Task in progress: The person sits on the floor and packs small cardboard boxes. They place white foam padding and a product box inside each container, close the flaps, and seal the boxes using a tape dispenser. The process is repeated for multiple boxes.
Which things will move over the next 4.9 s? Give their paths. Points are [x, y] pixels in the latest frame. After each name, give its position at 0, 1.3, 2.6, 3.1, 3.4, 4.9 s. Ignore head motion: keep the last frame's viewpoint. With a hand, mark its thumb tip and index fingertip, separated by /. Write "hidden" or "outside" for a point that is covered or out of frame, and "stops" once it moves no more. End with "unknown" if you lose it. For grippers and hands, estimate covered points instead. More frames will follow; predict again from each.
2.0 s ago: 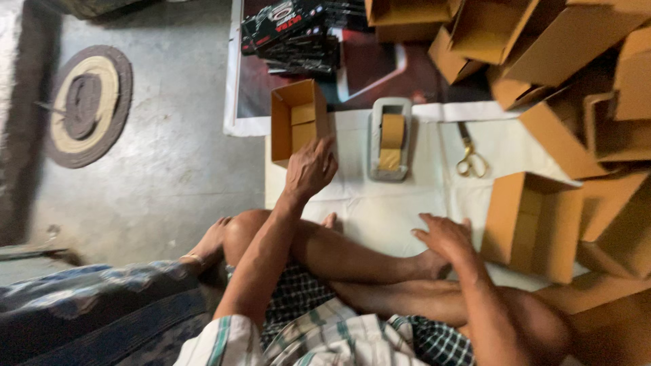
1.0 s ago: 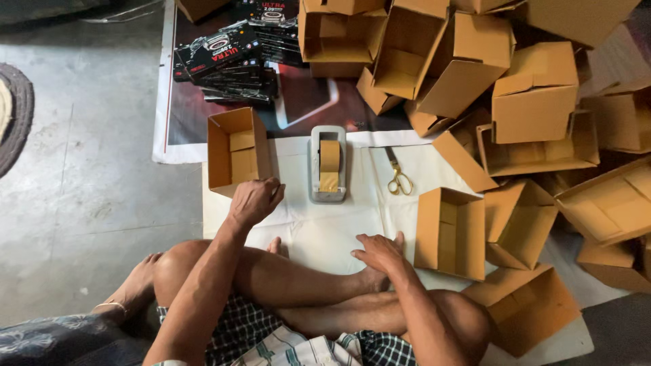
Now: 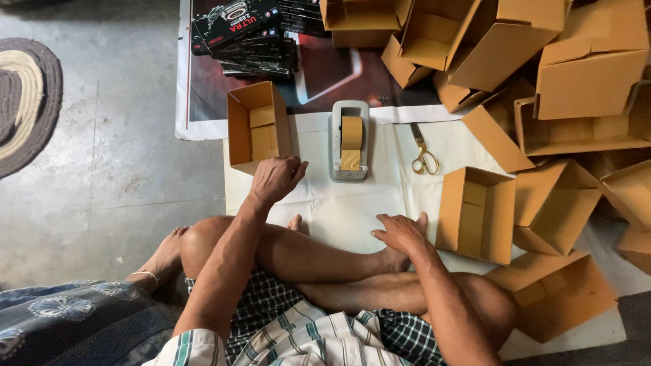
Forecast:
small brown cardboard box: [476, 216] [338, 135] [361, 217] [355, 219] [379, 211] [407, 194]
black smart watch product box: [235, 20] [235, 20] [235, 20] [235, 20] [235, 20] [255, 24]
left hand: [306, 164]/[294, 173] [317, 132]/[309, 117] [344, 201]/[332, 186] [314, 201]/[322, 191] [304, 195]/[322, 202] [248, 73]/[220, 15]
right hand: [374, 232]/[381, 215] [356, 142]/[346, 128] [374, 248]/[380, 224] [367, 252]/[375, 227] [393, 242]/[405, 217] [413, 220]/[425, 206]

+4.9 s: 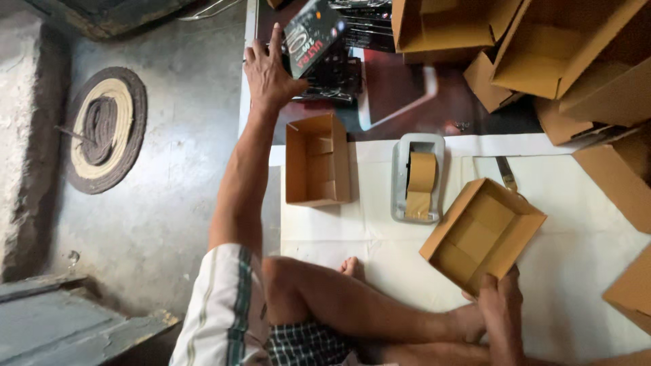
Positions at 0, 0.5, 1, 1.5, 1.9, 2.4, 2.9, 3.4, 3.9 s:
small brown cardboard box: [482, 236] [506, 234] [478, 278] [489, 263] [516, 264] [479, 259] [460, 261] [481, 262] [483, 266]
black smart watch product box: [310, 36] outside hidden hidden outside outside outside outside outside
left hand: [301, 83]/[272, 19] [352, 243]/[338, 204] [322, 322]/[373, 291] [328, 303]/[385, 305] [450, 334]/[428, 286] [429, 262]/[421, 254] [428, 291]/[425, 279] [418, 280]/[423, 269] [420, 276]/[430, 258]
right hand: [488, 273]/[505, 254] [514, 266]/[527, 250] [489, 314]/[511, 287] [491, 295]/[505, 282] outside/[513, 333] outside/[544, 347] [494, 334]/[502, 315] [413, 280]/[460, 255] [453, 298]/[460, 266]

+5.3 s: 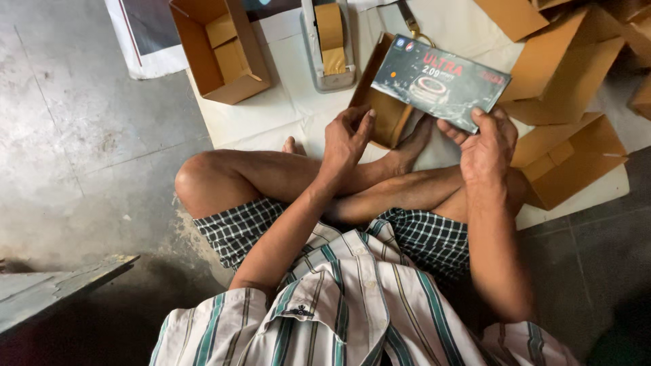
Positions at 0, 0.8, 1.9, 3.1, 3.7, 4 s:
small brown cardboard box: [384, 102] [393, 94] [365, 179] [367, 135] [371, 127] [372, 124]
black smart watch product box: [439, 83] [501, 96] [478, 121] [390, 119] [370, 129] [367, 128]
left hand: [372, 113]/[368, 111] [358, 114]/[355, 113] [352, 208]/[350, 159] [351, 133]/[333, 107] [354, 145]/[339, 111] [355, 147]/[341, 112]
right hand: [479, 108]/[475, 100] [527, 147]/[525, 123] [523, 164]/[514, 142] [412, 156]/[418, 127] [389, 158]/[376, 138] [388, 163]/[371, 147]

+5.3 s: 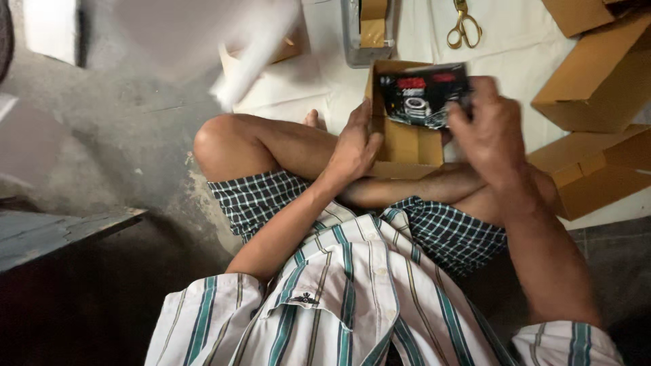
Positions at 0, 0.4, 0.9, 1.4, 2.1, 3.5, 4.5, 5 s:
small brown cardboard box: [405, 127] [413, 96] [406, 117] stops
black smart watch product box: [423, 97] [417, 98] [403, 122] [398, 117] [421, 117] [421, 117] hidden hidden
white foam padding sheet: hidden [288, 116] [288, 116] [288, 116] [291, 49] [415, 126] [419, 115] [415, 116]
left hand: [378, 138]/[367, 99] [393, 121]/[373, 85] [377, 133]/[369, 97] [362, 136]/[361, 106] [247, 52]/[255, 64] [374, 126]/[394, 116] [401, 155]/[410, 134] [408, 155]/[415, 130]
right hand: [454, 110]/[469, 93] [443, 111]/[459, 94] [415, 150]/[411, 138] [416, 149]/[397, 146] [433, 143]/[437, 123] [440, 154]/[451, 129] [425, 158]/[436, 142] [449, 156]/[457, 137]

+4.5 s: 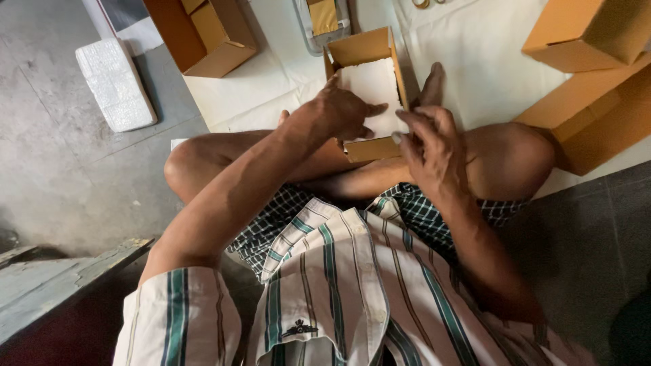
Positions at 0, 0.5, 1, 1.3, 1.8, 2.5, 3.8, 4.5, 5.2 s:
small brown cardboard box: [368, 94] [368, 94] [379, 77] [401, 79] [399, 31] [388, 17] [355, 172] [359, 184] [346, 181]
white foam padding sheet: [370, 96] [359, 104] [319, 166] stops
long white foam piece: [179, 144] [179, 144] [179, 144] [179, 144] [179, 144] [159, 124] [109, 82] stops
left hand: [374, 133]/[383, 106] [384, 130]/[387, 100] [344, 78]/[332, 65] [360, 67]/[355, 38] [131, 196]/[114, 184] [165, 94]/[113, 73] [325, 127]/[329, 97] [327, 150]/[334, 122] [340, 159]/[338, 125]
right hand: [395, 137]/[404, 115] [420, 129]/[425, 105] [420, 115]/[434, 84] [437, 110]/[439, 96] [436, 80]/[434, 73] [411, 62]/[416, 52] [384, 212]/[393, 190] [353, 166]/[367, 150] [387, 167]/[375, 151]

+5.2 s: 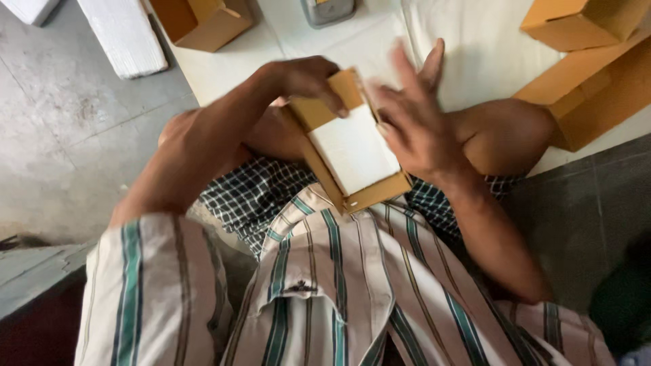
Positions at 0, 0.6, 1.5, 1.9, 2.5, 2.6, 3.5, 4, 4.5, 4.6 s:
small brown cardboard box: [346, 142] [354, 118] [360, 74] [348, 72] [356, 70] [357, 66] [357, 51] [352, 59] [342, 61] [342, 65]
left hand: [341, 119]/[339, 90] [326, 111]/[306, 87] [306, 66]/[325, 43] [303, 103]/[318, 74] [335, 119]/[313, 69] [339, 106]/[311, 67] [327, 80]/[307, 52] [318, 91]/[275, 23] [308, 46]/[294, 34] [309, 48]/[298, 38]
right hand: [390, 116]/[380, 91] [389, 117]/[393, 71] [395, 59]/[397, 33] [411, 39]/[402, 30] [399, 54]/[398, 20] [402, 54]/[401, 15] [439, 15]/[396, 20] [393, 61]/[400, 35] [368, 81]/[383, 39] [366, 88]/[385, 43]

